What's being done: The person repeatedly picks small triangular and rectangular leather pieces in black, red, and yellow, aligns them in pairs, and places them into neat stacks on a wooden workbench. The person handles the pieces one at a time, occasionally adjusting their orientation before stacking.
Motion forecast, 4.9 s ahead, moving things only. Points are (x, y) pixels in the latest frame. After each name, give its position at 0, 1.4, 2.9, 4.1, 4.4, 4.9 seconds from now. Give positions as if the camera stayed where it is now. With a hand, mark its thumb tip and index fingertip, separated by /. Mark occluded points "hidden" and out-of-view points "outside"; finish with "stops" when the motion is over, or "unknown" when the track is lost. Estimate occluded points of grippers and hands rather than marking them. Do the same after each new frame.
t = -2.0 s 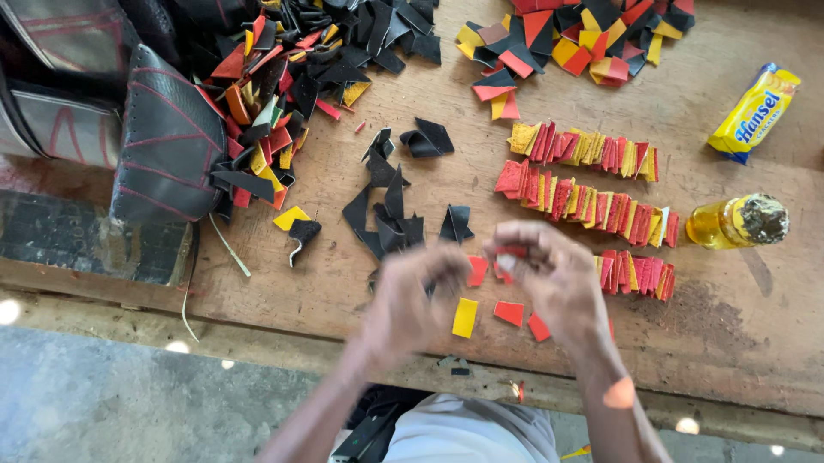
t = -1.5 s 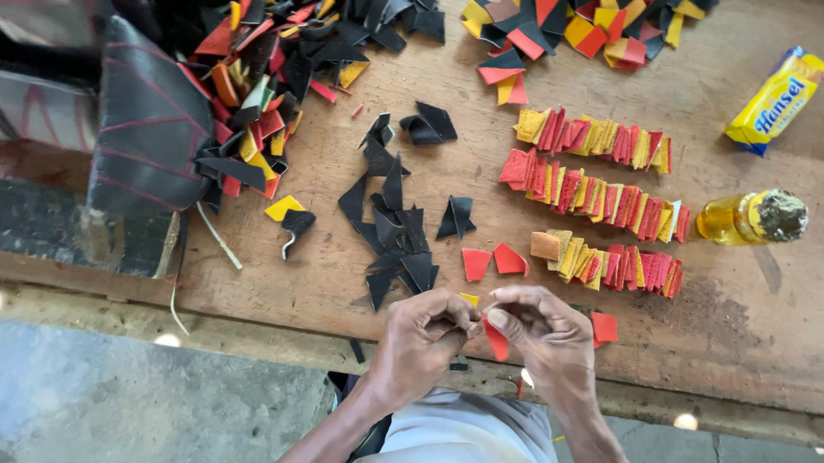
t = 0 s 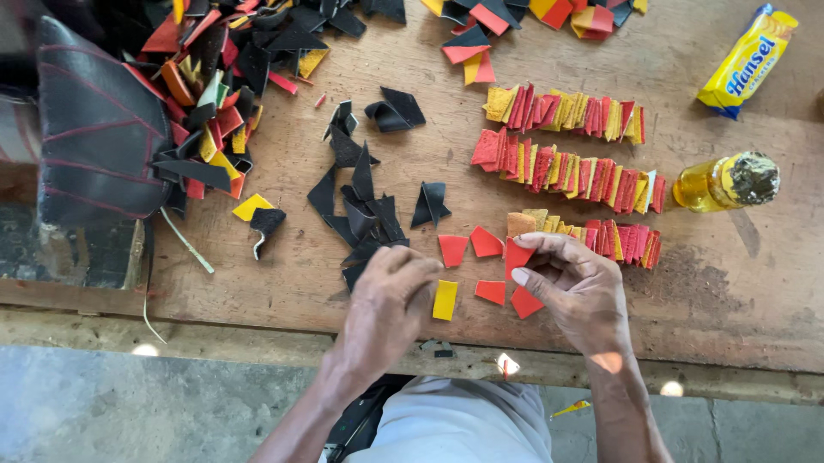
red leather piece: (518, 257) (491, 257) (489, 256) (467, 265) (465, 263) (461, 259)
left hand: (432, 287)/(438, 264) (405, 281)/(386, 236) (363, 283)/(345, 271) (362, 289)/(345, 264) (353, 283)/(349, 275) (348, 272)/(345, 266)
right hand: (519, 275)/(525, 242) (493, 279)/(496, 242) (491, 277)/(493, 241) (477, 278)/(482, 262) (474, 279)/(473, 262) (467, 285)/(466, 254)

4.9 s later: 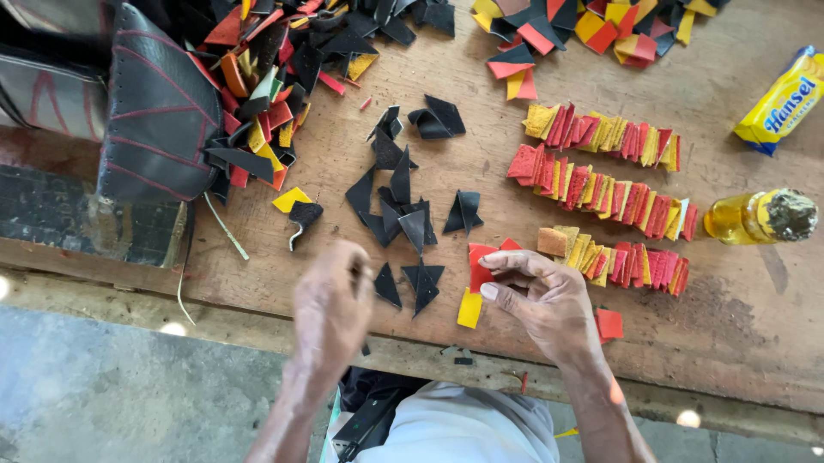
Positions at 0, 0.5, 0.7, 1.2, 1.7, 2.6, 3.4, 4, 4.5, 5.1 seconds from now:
red leather piece: (482, 269) (485, 266) (481, 264) (478, 255) (486, 251) (434, 245) (452, 230) (485, 234) (536, 279) (529, 302)
black triangular leather piece: (388, 286) (387, 286) (423, 260) (457, 243) (405, 238) (406, 292) (406, 265) (402, 265) (419, 270) (428, 272)
left hand: (369, 271)/(366, 265) (395, 283)/(388, 276) (429, 274)/(426, 253) (456, 264)/(453, 227) (397, 250)/(400, 227) (408, 300)/(408, 277) (407, 278)/(401, 248) (403, 276)/(398, 248) (424, 280)/(430, 260) (431, 269)/(434, 252)
right hand: (485, 294)/(487, 264) (486, 293)/(489, 263) (484, 292)/(482, 259) (480, 282)/(483, 245) (487, 274)/(490, 241) (435, 269)/(438, 240) (454, 244)/(455, 216) (490, 254)/(494, 220) (538, 295)/(539, 274) (532, 317)/(535, 290)

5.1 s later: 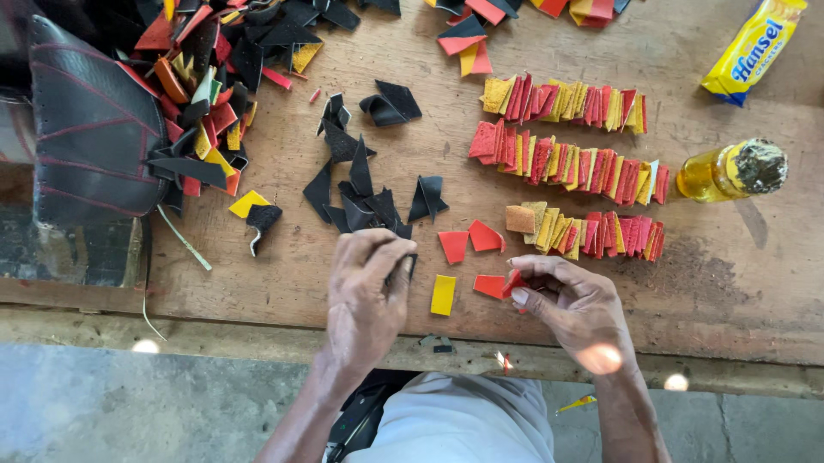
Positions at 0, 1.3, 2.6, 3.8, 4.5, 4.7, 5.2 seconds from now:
red leather piece: (514, 283) (474, 273) (487, 269) (466, 282) (465, 276) (464, 276) (472, 264)
yellow rectangular leather piece: (443, 295) (449, 272) (438, 276) (441, 279) (440, 273) (439, 273) (444, 269)
left hand: (409, 260)/(409, 243) (449, 289)/(446, 259) (448, 266)/(446, 248) (453, 271)/(449, 251) (449, 268)/(440, 236) (449, 265)/(439, 233) (451, 261)/(445, 229)
right hand: (518, 298)/(518, 270) (478, 301)/(477, 266) (483, 269)/(487, 246) (470, 266)/(476, 253) (472, 268)/(470, 257) (470, 269)/(467, 258) (470, 275)/(468, 254)

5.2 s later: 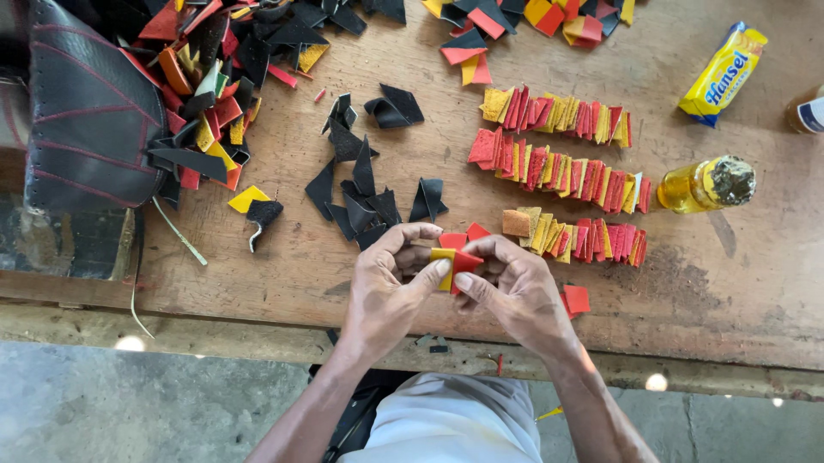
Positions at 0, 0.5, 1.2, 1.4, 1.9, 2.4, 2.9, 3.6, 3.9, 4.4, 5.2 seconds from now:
red leather piece: (465, 268) (465, 265) (511, 254) (478, 266) (461, 270) (460, 270) (459, 272) (457, 266) (457, 266) (460, 262) (455, 254)
left hand: (445, 263)/(440, 233) (445, 271)/(432, 220) (438, 269)/(442, 248) (449, 268)/(449, 255) (449, 266)/(444, 241) (450, 266)/(440, 234) (448, 270)/(444, 242) (441, 266)/(431, 233) (443, 271)/(430, 232) (443, 267)/(431, 234) (450, 273)/(451, 247)
right hand: (462, 278)/(460, 257) (463, 274)/(463, 255) (514, 255)/(510, 241) (476, 265)/(476, 245) (464, 267)/(465, 249) (462, 265)/(464, 248) (459, 270)/(458, 258) (470, 276)/(465, 257) (465, 278)/(462, 259) (455, 284)/(460, 264) (457, 267)/(459, 263)

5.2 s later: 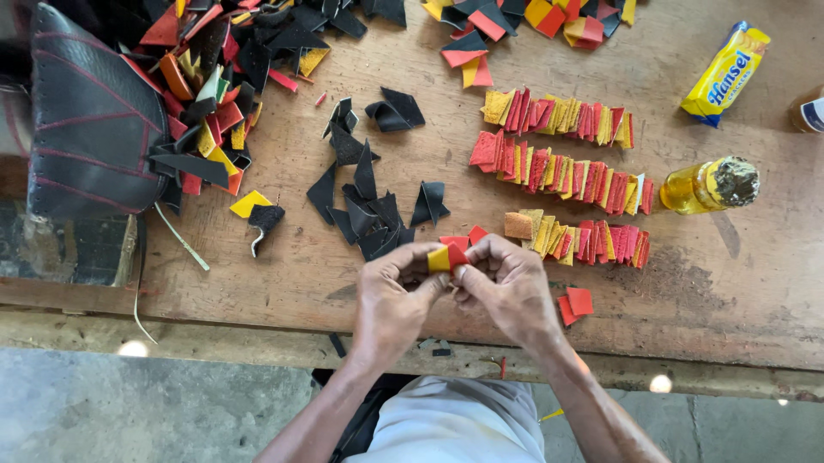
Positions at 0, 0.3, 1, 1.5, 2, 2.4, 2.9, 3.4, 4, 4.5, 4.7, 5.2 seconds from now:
red leather piece: (457, 256) (462, 279) (470, 284) (482, 182) (498, 50) stops
yellow rectangular leather piece: (439, 260) (446, 292) (454, 293) (467, 185) (483, 45) stops
bunch of mostly yellow leather pieces: (545, 234) (545, 234) (545, 234) (545, 234) (545, 234) (545, 234) (545, 234) (556, 236) (556, 228) (513, 221) (509, 232) (504, 231)
red four-sided leather piece: hidden hidden hidden hidden hidden hidden hidden hidden hidden (499, 204) (500, 217) (506, 229)
left hand: (452, 276)/(453, 249) (453, 285)/(455, 273) (425, 265)/(424, 249) (371, 252)/(365, 229) (381, 267)/(369, 235) (424, 265)/(424, 238) (419, 270)/(415, 236) (527, 263)/(539, 222) (525, 252)/(525, 240) (484, 192)/(489, 198) (487, 206)/(490, 211) (498, 252)/(494, 218)
right hand: (459, 269)/(461, 265) (459, 295)/(456, 287) (471, 294)/(458, 283) (540, 224)/(533, 197) (500, 265)/(491, 246) (497, 264)/(493, 245) (487, 281)/(483, 271) (559, 259)/(575, 229) (550, 258)/(563, 225) (537, 256)/(547, 235) (542, 246)/(554, 226) (504, 234)/(518, 228)

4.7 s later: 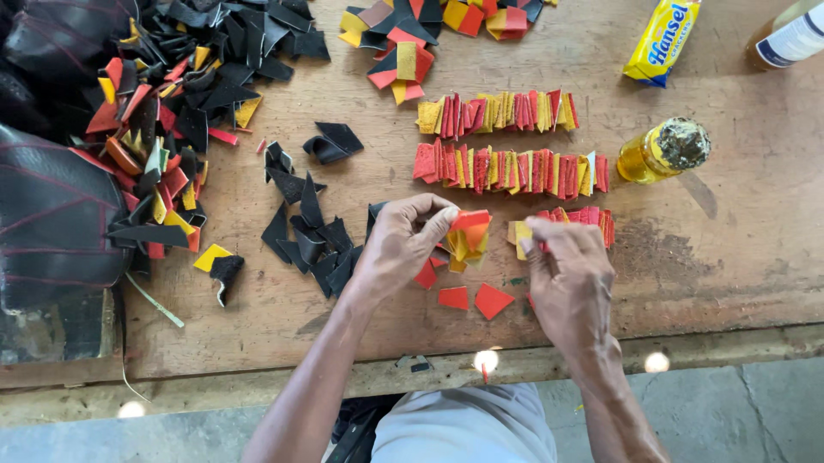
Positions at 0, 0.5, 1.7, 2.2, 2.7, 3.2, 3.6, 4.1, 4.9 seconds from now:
bunch of mostly yellow leather pieces: (467, 238) (452, 240) (447, 247) (453, 192) (451, 217) stops
orange triangular leather piece: hidden (457, 224) (454, 239) (492, 300) (462, 279) (425, 314) stops
red four-sided leather piece: (471, 220) (473, 232) (477, 278) (477, 278) (481, 282) (485, 286) (458, 265) (430, 272) (453, 257)
left hand: (456, 211)/(462, 215) (469, 257)/(461, 223) (455, 239)/(467, 220) (455, 197)/(466, 177) (446, 206)/(449, 189) (433, 232)/(442, 204) (462, 290)/(437, 264) (420, 273)/(406, 259) (377, 277)/(370, 256)
right hand: (520, 241)/(526, 219) (473, 238)/(484, 230) (464, 243)/(467, 221) (522, 291)/(545, 284) (478, 279)/(478, 263) (467, 286)/(462, 273) (481, 266)/(480, 254) (460, 282)/(454, 268) (454, 270)/(450, 256)

